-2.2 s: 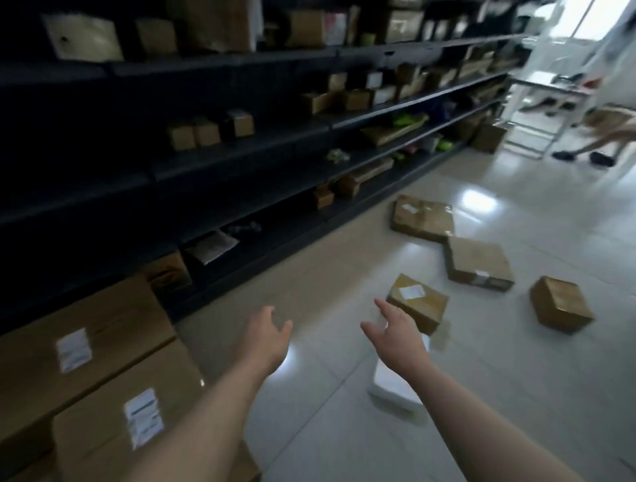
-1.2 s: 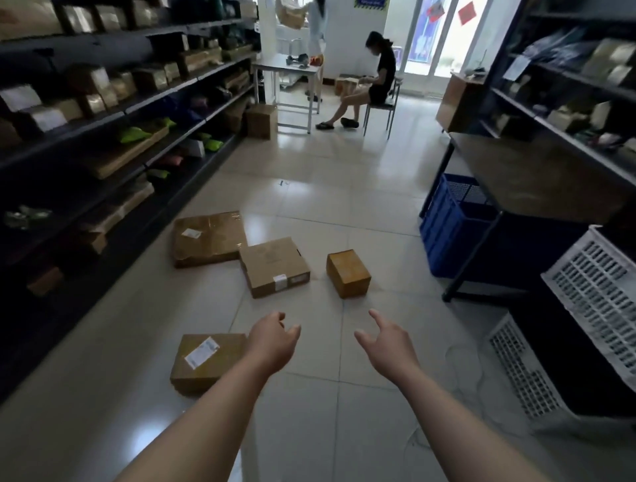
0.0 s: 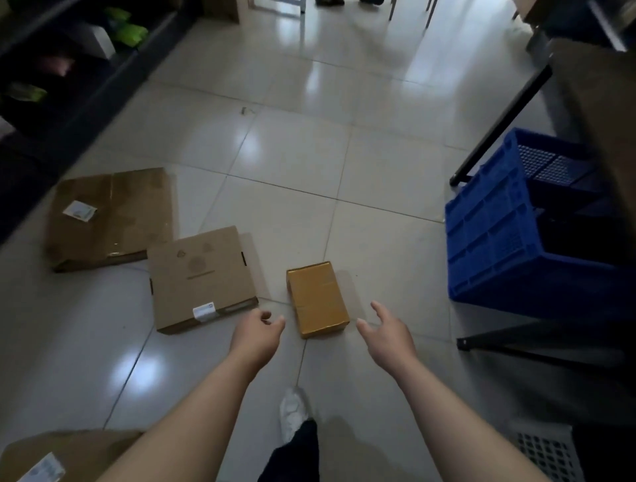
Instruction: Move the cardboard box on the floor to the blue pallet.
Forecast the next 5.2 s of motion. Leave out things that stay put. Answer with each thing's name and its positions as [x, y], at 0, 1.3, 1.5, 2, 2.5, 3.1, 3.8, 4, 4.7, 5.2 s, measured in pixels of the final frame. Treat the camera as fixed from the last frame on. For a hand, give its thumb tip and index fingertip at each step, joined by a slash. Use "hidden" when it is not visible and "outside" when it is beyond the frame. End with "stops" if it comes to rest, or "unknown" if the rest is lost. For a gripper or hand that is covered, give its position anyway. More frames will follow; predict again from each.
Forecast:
small cardboard box with orange tape: [317, 299] [306, 296] [288, 290] [174, 326] outside hidden hidden hidden hidden hidden
left hand: [282, 316]/[268, 312] [290, 299]/[283, 300] [270, 295]/[263, 296] [140, 357]/[131, 362] unknown
right hand: [357, 318]/[372, 302] [316, 292]/[325, 282] [299, 283]/[309, 270] [188, 302]/[196, 269] outside unknown

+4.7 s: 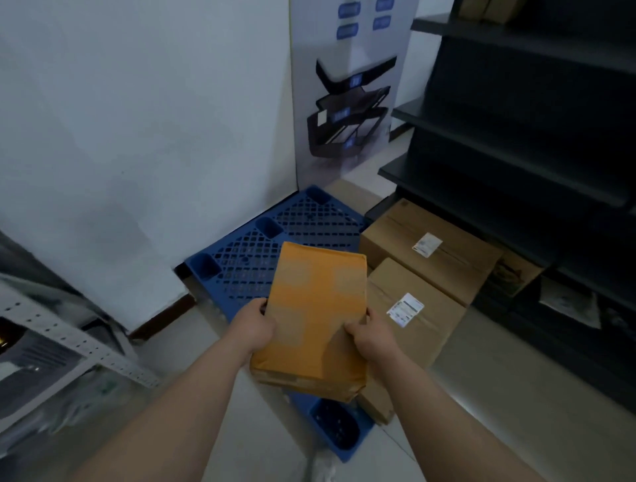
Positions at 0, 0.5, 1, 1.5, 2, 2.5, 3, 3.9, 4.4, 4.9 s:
small cardboard box with orange tape: [314, 318] [318, 257] [328, 243] [345, 260] stops
left hand: [273, 310]/[268, 296] [288, 246]/[291, 241] [304, 233]/[308, 229] [324, 254]/[327, 248] [329, 258]/[332, 251] [330, 256]/[330, 249] [345, 255]/[347, 252] outside outside outside
right hand: [347, 319]/[358, 305] [343, 255]/[352, 253] [341, 251]/[352, 254] [353, 273]/[360, 274] [353, 276]/[367, 274] [354, 278]/[368, 273] [364, 287]/[382, 289] outside outside outside

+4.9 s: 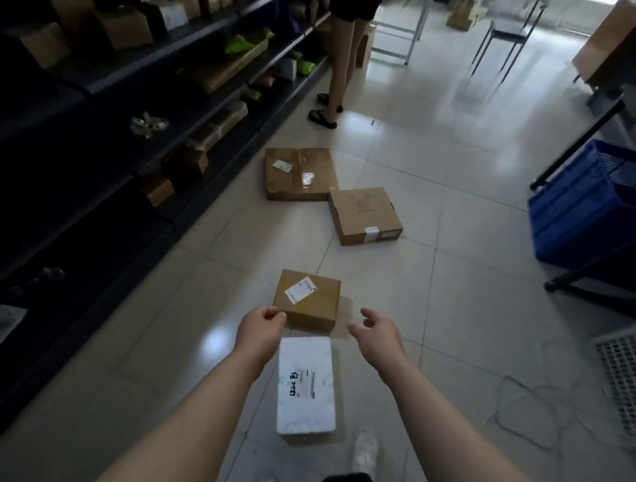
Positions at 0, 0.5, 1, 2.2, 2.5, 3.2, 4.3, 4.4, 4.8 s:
cardboard box with yellow tape and white label: [307, 299] [307, 299] [307, 299] [299, 277] [292, 275] outside hidden hidden hidden
left hand: [282, 312]/[280, 308] [314, 274]/[318, 275] [316, 288]/[321, 289] [298, 292]/[285, 290] [297, 296]/[280, 302] outside unknown
right hand: [349, 321]/[361, 307] [361, 258]/[364, 252] [342, 267]/[340, 262] [318, 270]/[316, 258] [315, 259]/[310, 244] outside unknown

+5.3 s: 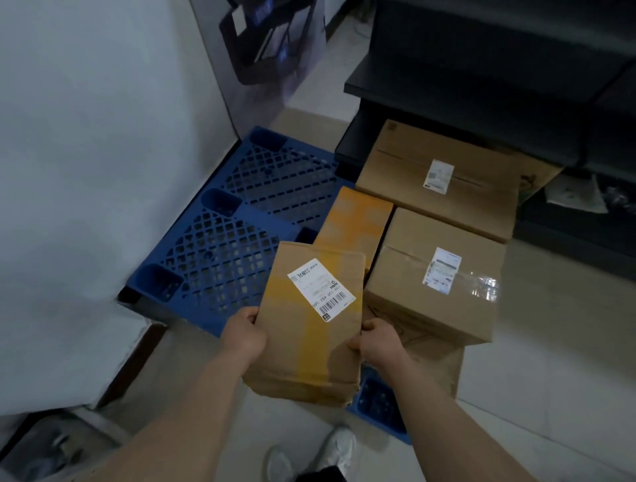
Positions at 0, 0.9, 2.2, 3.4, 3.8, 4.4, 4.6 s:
cardboard box with yellow tape and white label: [310, 320] [319, 303] stops
left hand: [259, 328]/[263, 309] [281, 306]/[282, 294] [288, 295]/[284, 286] [325, 271]/[321, 262] [402, 294]/[391, 303] [405, 294]/[394, 297] [409, 297]/[404, 304]
right hand: [353, 342]/[355, 333] [346, 328]/[345, 323] [348, 321]/[345, 314] [392, 307]/[402, 306] [466, 318]/[490, 318] [476, 330]/[483, 326] [478, 330]/[485, 327]

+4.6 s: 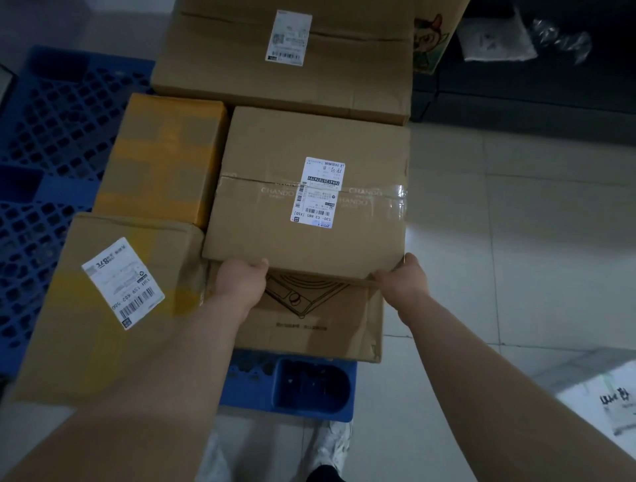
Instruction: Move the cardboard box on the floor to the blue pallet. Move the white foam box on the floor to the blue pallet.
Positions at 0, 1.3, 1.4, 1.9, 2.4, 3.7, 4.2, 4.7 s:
white foam box: [601, 400] [601, 400] [601, 400] [583, 396] [578, 385] [405, 332] [322, 342] [300, 321]
left hand: [262, 257]/[261, 270] outside outside [614, 402]/[591, 374] [602, 386]/[584, 376] [457, 425]/[414, 429] [349, 418]/[323, 432] [334, 387]/[311, 396]
right hand: [380, 272]/[392, 263] outside outside outside outside [557, 374]/[548, 339] [411, 334]/[396, 303] [402, 316]/[402, 292]

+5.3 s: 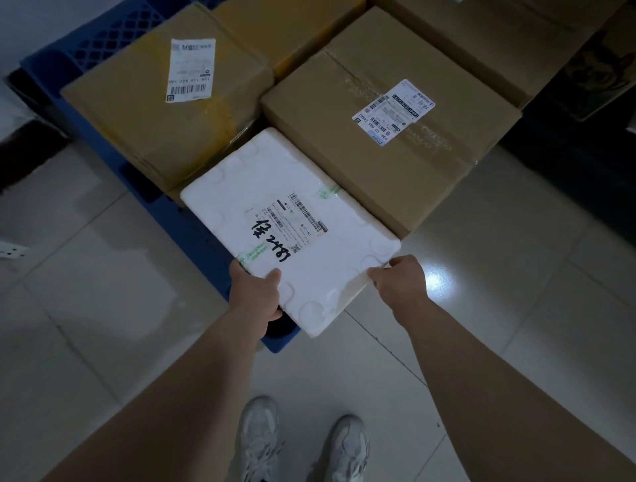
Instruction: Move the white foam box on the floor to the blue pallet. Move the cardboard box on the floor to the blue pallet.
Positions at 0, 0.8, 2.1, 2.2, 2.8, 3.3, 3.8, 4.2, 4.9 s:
right hand: [369, 270]/[379, 269] [365, 257]/[380, 251] unknown

